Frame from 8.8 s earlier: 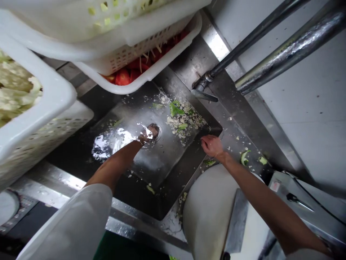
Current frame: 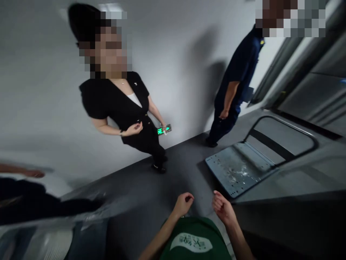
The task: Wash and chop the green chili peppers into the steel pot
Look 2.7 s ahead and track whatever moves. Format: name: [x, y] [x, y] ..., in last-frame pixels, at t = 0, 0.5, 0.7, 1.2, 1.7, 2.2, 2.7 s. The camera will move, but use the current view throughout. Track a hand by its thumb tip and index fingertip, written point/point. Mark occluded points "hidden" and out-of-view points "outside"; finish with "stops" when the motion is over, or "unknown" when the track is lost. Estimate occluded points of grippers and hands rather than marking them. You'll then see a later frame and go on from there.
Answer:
left hand: [191, 200]/[194, 201] [197, 175]/[199, 178] [194, 158]/[196, 160] [198, 137]/[199, 139] [208, 115]/[209, 117] [232, 104]/[231, 106] [254, 99]/[253, 101]
right hand: [217, 196]/[216, 193] [225, 176]/[226, 179] unknown

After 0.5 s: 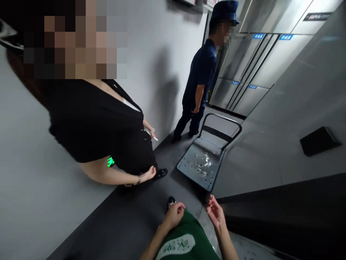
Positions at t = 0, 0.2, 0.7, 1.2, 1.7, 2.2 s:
left hand: [183, 209]/[186, 210] [172, 187]/[174, 187] [166, 155]/[167, 156] [167, 125]/[168, 127] [184, 108]/[184, 110] [198, 101]/[198, 103]

